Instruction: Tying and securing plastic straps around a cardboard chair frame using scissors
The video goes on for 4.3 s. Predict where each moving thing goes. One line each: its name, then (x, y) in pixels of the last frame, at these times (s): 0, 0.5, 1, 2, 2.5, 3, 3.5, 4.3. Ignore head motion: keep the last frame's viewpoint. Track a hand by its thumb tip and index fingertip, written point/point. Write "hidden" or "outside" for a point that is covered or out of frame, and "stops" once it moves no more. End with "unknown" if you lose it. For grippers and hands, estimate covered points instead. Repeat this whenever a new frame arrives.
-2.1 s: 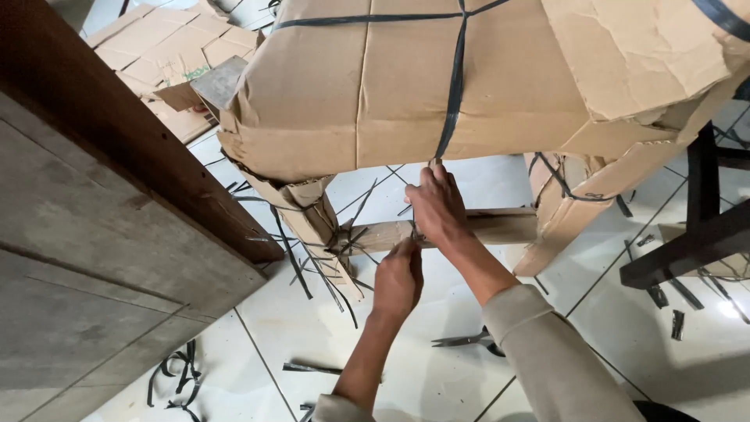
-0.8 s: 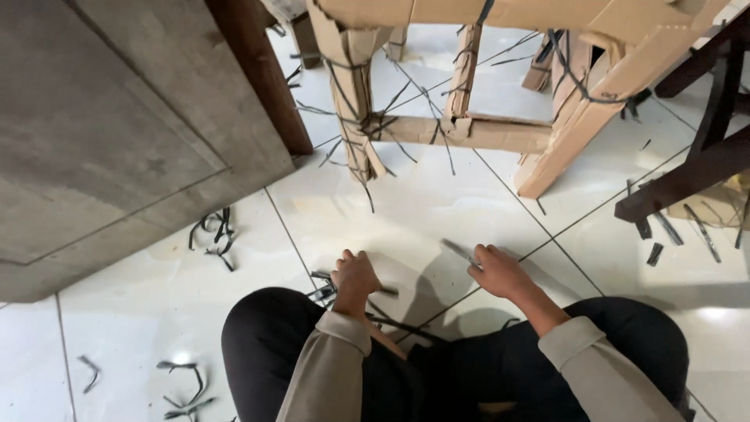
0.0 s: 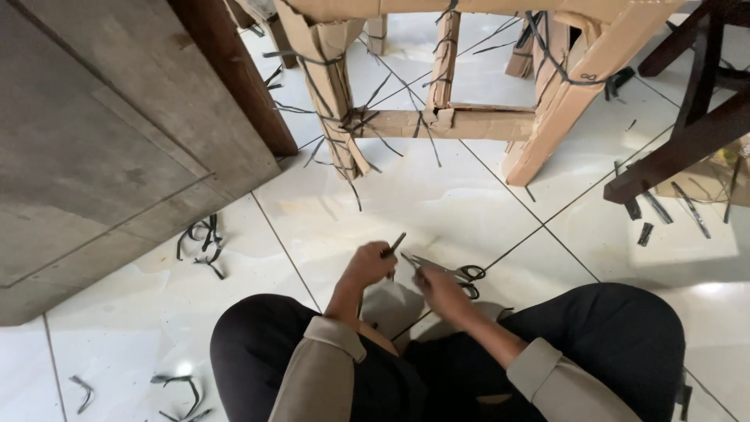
black plastic tying strap: (395, 246) (497, 208) (460, 213) (441, 226) (425, 213) (417, 214) (421, 213) (444, 217)
thin curved black plastic strip: hidden (365, 203) (416, 180) (459, 184) stops
thick folded black plastic strap: (373, 279) (380, 277) (423, 240) (466, 236) stops
left hand: (392, 261)/(389, 263) (385, 237)/(381, 231) (415, 213)/(412, 213) (438, 230)/(438, 229) (428, 218)/(423, 216) (419, 217)/(420, 215) (424, 219)/(419, 217) (433, 232)/(439, 232)
right hand: (418, 282)/(416, 282) (503, 202)/(481, 202) (460, 223)/(454, 224) (443, 236)/(442, 235) (432, 247)/(428, 252) (436, 243)/(430, 248) (438, 242)/(433, 248) (446, 229)/(445, 231)

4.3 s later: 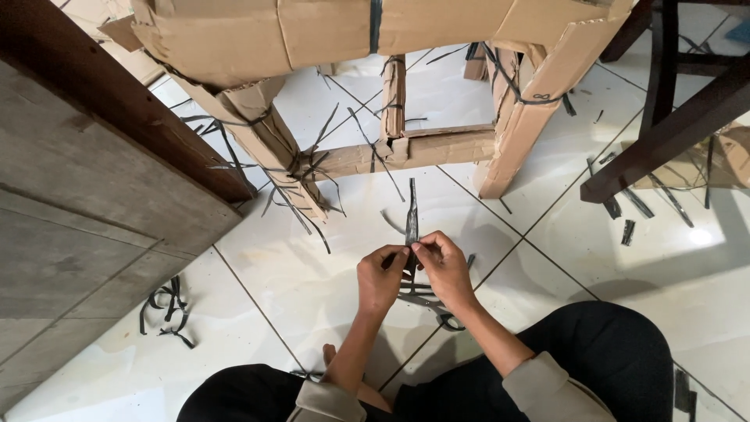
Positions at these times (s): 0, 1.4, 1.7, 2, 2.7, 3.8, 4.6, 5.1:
black plastic tying strap: (412, 234) (416, 238) (417, 238) (417, 236) (354, 252) (403, 251) stops
wide tapered black plastic strip: hidden hidden hidden hidden (507, 217) (476, 236) stops
left hand: (403, 252)/(409, 251) (414, 245)/(411, 245) (412, 245)/(413, 247) (410, 245)/(415, 248) (355, 243)/(364, 242) (396, 267)/(403, 273) (399, 254)/(404, 249) (405, 255)/(402, 252)
right hand: (416, 247)/(416, 248) (420, 246)/(419, 246) (423, 248)/(418, 248) (425, 246)/(418, 249) (493, 221)/(499, 222) (398, 267)/(401, 267) (419, 248)/(415, 252) (415, 248)/(408, 253)

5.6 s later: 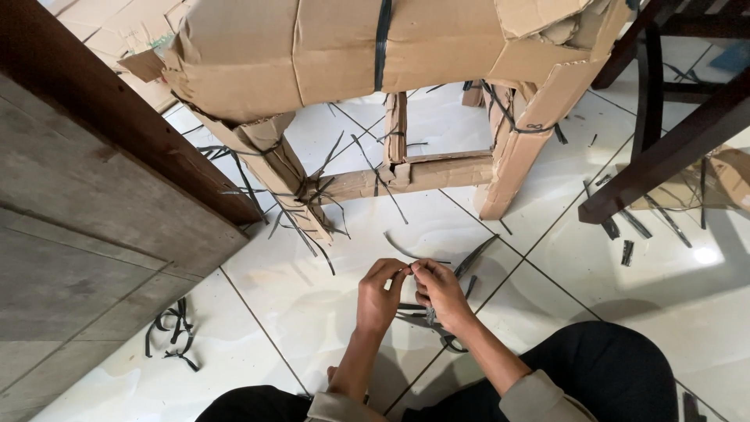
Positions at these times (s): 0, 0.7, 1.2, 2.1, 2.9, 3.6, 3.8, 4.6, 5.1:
black plastic tying strap: (410, 268) (412, 264) (402, 262) (419, 274) (421, 255) (406, 263) (406, 262) (448, 249) (467, 234)
left hand: (406, 271)/(409, 269) (407, 268)/(409, 268) (386, 259)/(389, 261) (411, 286)/(411, 294) (415, 284)/(427, 287) (400, 263)/(402, 265) (401, 267)/(403, 268) (382, 259)/(383, 264) (385, 270)/(380, 281)
right hand: (414, 266)/(408, 270) (418, 265)/(411, 266) (415, 264)/(413, 270) (421, 260)/(421, 268) (427, 251)/(420, 249) (409, 268)/(406, 266) (411, 267)/(408, 268) (453, 239)/(451, 245) (461, 230)/(457, 239)

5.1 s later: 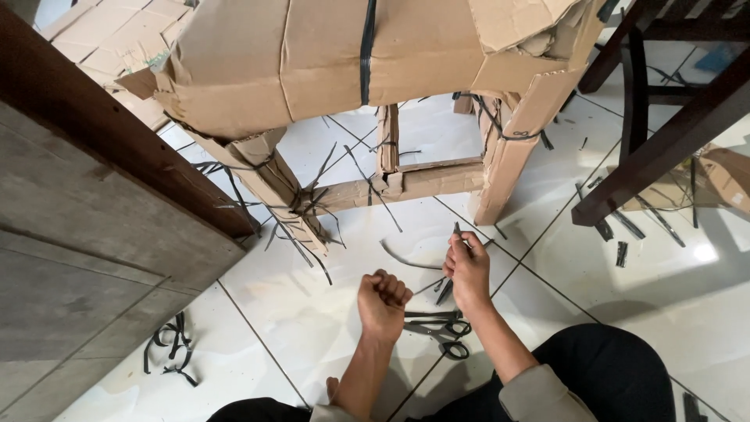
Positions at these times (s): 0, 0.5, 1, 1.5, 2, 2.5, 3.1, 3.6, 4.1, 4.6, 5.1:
black plastic tying strap: (459, 238) (459, 205) (415, 182) (413, 187) (422, 185) (406, 200) (410, 205) (407, 207) (414, 203) (410, 182) (418, 178)
left hand: (380, 276)/(375, 287) (391, 256)/(399, 253) (416, 188)/(410, 189) (411, 181)/(412, 176) (424, 184)/(402, 189) (426, 203)/(413, 191) (422, 212)/(419, 202) (404, 223)/(408, 205) (423, 222)/(426, 225) (414, 192)/(416, 197) (409, 192)/(416, 187)
right hand: (453, 234)/(450, 243) (456, 206)/(450, 209) (420, 168)/(419, 168) (423, 188)/(419, 174) (418, 157)/(423, 158) (390, 163)/(408, 182) (395, 165)/(408, 170) (422, 165)/(428, 168) (403, 171)/(412, 172) (416, 185)/(416, 190) (419, 176)/(418, 181)

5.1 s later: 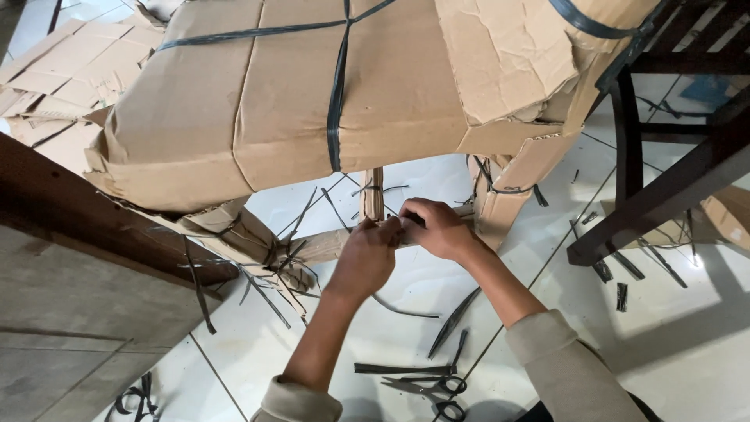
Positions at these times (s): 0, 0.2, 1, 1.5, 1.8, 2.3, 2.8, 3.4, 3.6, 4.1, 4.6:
black plastic tying strap: (402, 225) (400, 227) (390, 224) (393, 223) (396, 218) (397, 216) (395, 216) (392, 213) (394, 221) stops
left hand: (392, 241)/(400, 235) (394, 247)/(407, 241) (385, 226)/(388, 229) (382, 215)/(384, 220) (392, 226)/(399, 211) (395, 224)/(399, 215) (393, 223)/(398, 219) (384, 201)/(389, 223) (391, 207)/(389, 224) (400, 224)/(401, 231) (398, 228)/(397, 229)
right hand: (402, 222)/(402, 226) (401, 223)/(403, 227) (402, 218)/(395, 219) (401, 222)/(400, 222) (402, 226)/(408, 226) (400, 220)/(406, 219) (405, 206)/(399, 207) (405, 218)/(398, 210) (401, 228)/(390, 204) (402, 224)/(399, 227) (398, 213)/(398, 217)

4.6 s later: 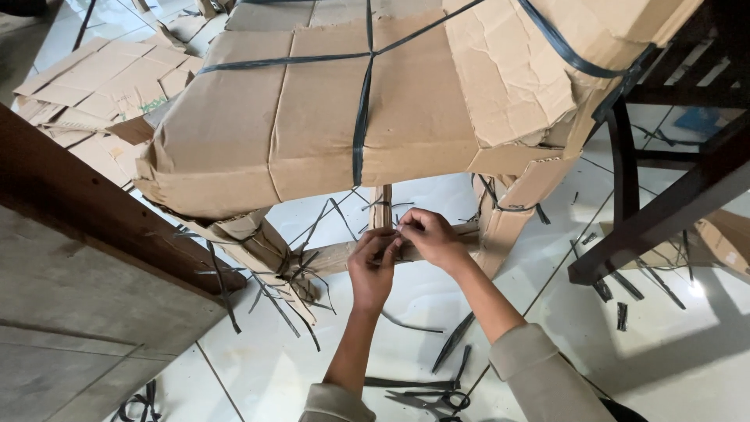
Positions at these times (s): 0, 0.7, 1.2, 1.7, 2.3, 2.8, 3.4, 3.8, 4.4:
black plastic tying strap: (397, 234) (393, 243) (401, 249) (404, 232) (401, 237) (403, 233) stops
left hand: (402, 242)/(401, 243) (391, 249)/(403, 249) (409, 262)/(411, 263) (390, 222)/(403, 231) (401, 261)/(401, 247) (398, 257)/(405, 254) (399, 246)/(405, 241) (395, 231)/(397, 227) (403, 242)/(402, 232)

